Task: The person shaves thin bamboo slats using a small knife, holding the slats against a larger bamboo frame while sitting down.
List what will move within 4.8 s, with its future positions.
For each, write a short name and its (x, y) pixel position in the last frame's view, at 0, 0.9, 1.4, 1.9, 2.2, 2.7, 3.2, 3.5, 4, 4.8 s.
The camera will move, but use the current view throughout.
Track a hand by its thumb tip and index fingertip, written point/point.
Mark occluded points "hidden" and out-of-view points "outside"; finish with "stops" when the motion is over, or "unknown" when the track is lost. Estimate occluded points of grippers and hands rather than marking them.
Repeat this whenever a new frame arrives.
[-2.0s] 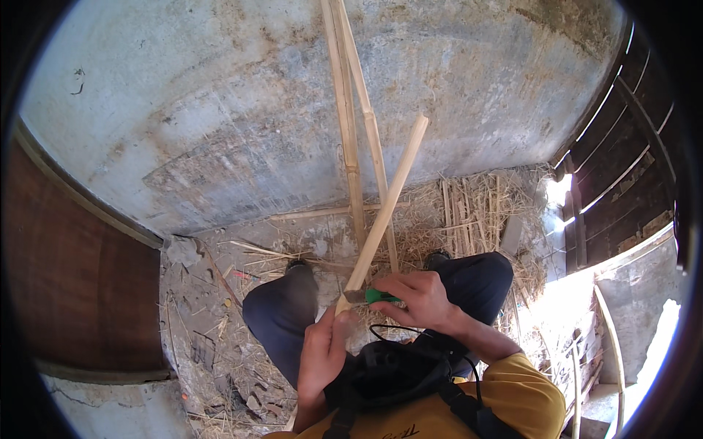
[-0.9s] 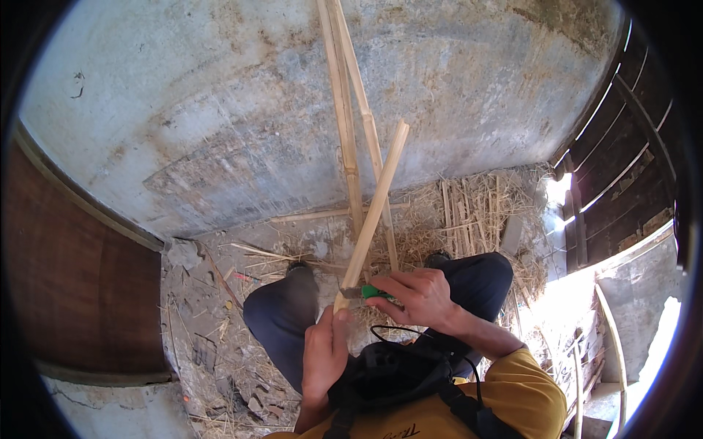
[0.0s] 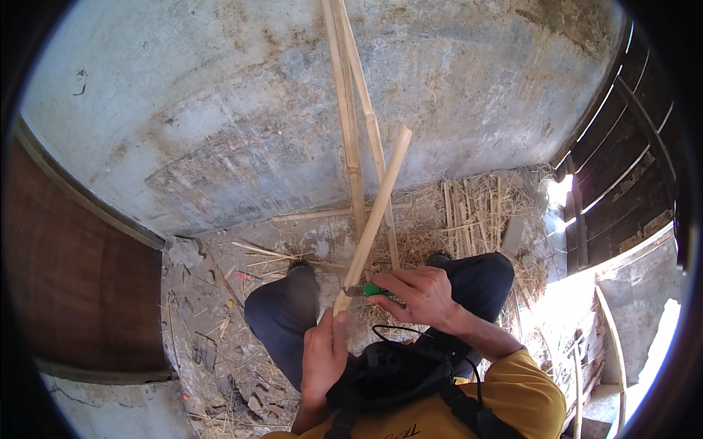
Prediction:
short bamboo slat: (370, 229) (364, 245) (378, 238) (371, 241) (371, 252) (368, 252) (369, 272) (360, 273) (341, 259) (347, 264)
green-handled knife: (372, 290) (390, 271) (375, 296) (374, 291) (387, 269) (384, 265) (413, 217) (444, 190) (424, 236) (421, 232)
left hand: (343, 317)/(344, 318) (337, 324)/(343, 332) (347, 320)/(355, 316) (344, 322)/(349, 321) (343, 329)/(348, 329) (341, 335)/(342, 331) (342, 345)/(343, 343) (338, 346)/(340, 346) (324, 330)/(332, 332) (325, 322)/(329, 322)
right hand: (372, 299)/(377, 278) (386, 280)/(391, 262) (374, 302)/(376, 286) (373, 297)/(379, 282) (383, 278)/(390, 264) (381, 276)/(388, 259) (408, 227)/(415, 217) (438, 196)/(441, 194) (430, 243)/(432, 229) (426, 241)/(429, 232)

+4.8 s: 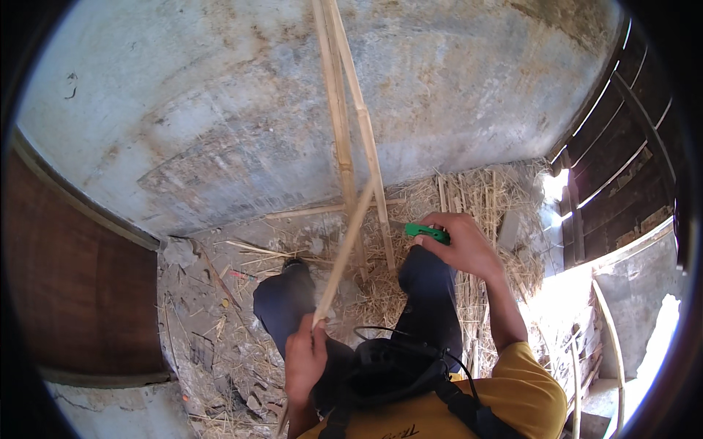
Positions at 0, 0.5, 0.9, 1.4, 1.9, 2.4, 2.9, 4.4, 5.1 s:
short bamboo slat: (341, 263) (349, 239) (362, 234) (380, 234) (381, 232) (368, 225) (362, 226) (359, 238) (370, 255)
green-handled knife: (415, 229) (409, 234) (381, 250) (395, 257) (396, 262) (371, 302) (369, 303) (382, 272) (423, 229)
left hand: (320, 323)/(324, 321) (328, 317)/(340, 317) (339, 318)/(351, 318) (350, 319)/(361, 326) (347, 314)/(362, 326) (340, 310)/(357, 317) (335, 312)/(354, 323) (330, 323)/(349, 334) (338, 335)/(348, 353)
right hand: (420, 239)/(423, 230) (389, 247)/(392, 227) (377, 263)/(380, 238) (372, 272)/(368, 260) (376, 279)/(370, 263) (373, 312)/(371, 293) (371, 311)/(370, 291) (379, 281)/(384, 261) (401, 238)/(395, 222)

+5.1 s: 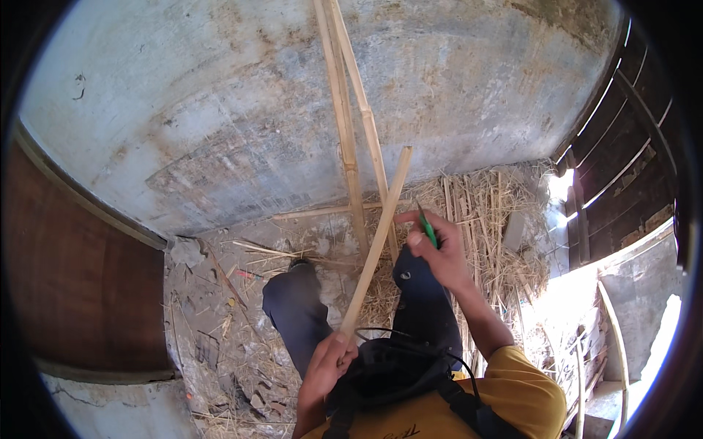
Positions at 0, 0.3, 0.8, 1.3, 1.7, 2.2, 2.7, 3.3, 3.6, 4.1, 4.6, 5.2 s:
short bamboo slat: (375, 252) (383, 255) (382, 249) (383, 234) (380, 235) (374, 232) (371, 237) (369, 254) (368, 258) (368, 266) (373, 275) (371, 266)
green-handled knife: (426, 226) (413, 226) (411, 238) (387, 284) (387, 286) (382, 289) (383, 284) (404, 246) (403, 244) (411, 227) (435, 189) (439, 221)
left hand: (342, 331)/(352, 350) (342, 326)/(355, 340) (359, 306)/(360, 289) (355, 304)/(364, 296) (353, 306)/(365, 306) (354, 308)/(361, 299) (352, 310)/(364, 308) (351, 322)/(362, 319) (351, 324)/(361, 321) (350, 331)/(359, 328) (353, 336)/(357, 329) (352, 324)/(351, 313)
right hand: (405, 235)/(399, 220) (384, 250)/(375, 239) (387, 254)/(378, 240) (382, 296)/(382, 268) (384, 298)/(380, 269) (381, 298)/(378, 270) (381, 293)/(382, 266) (397, 257)/(399, 230) (397, 255)/(399, 228) (405, 235)/(408, 211) (431, 195)/(434, 189) (408, 235)/(407, 222)

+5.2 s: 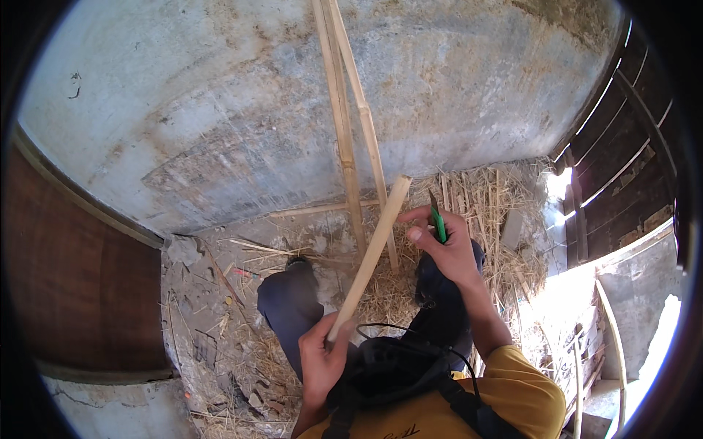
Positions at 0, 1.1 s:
short bamboo slat: (368, 264) (359, 253)
green-handled knife: (437, 219) (376, 288)
right hand: (406, 233)/(404, 221) (376, 298)/(379, 279)

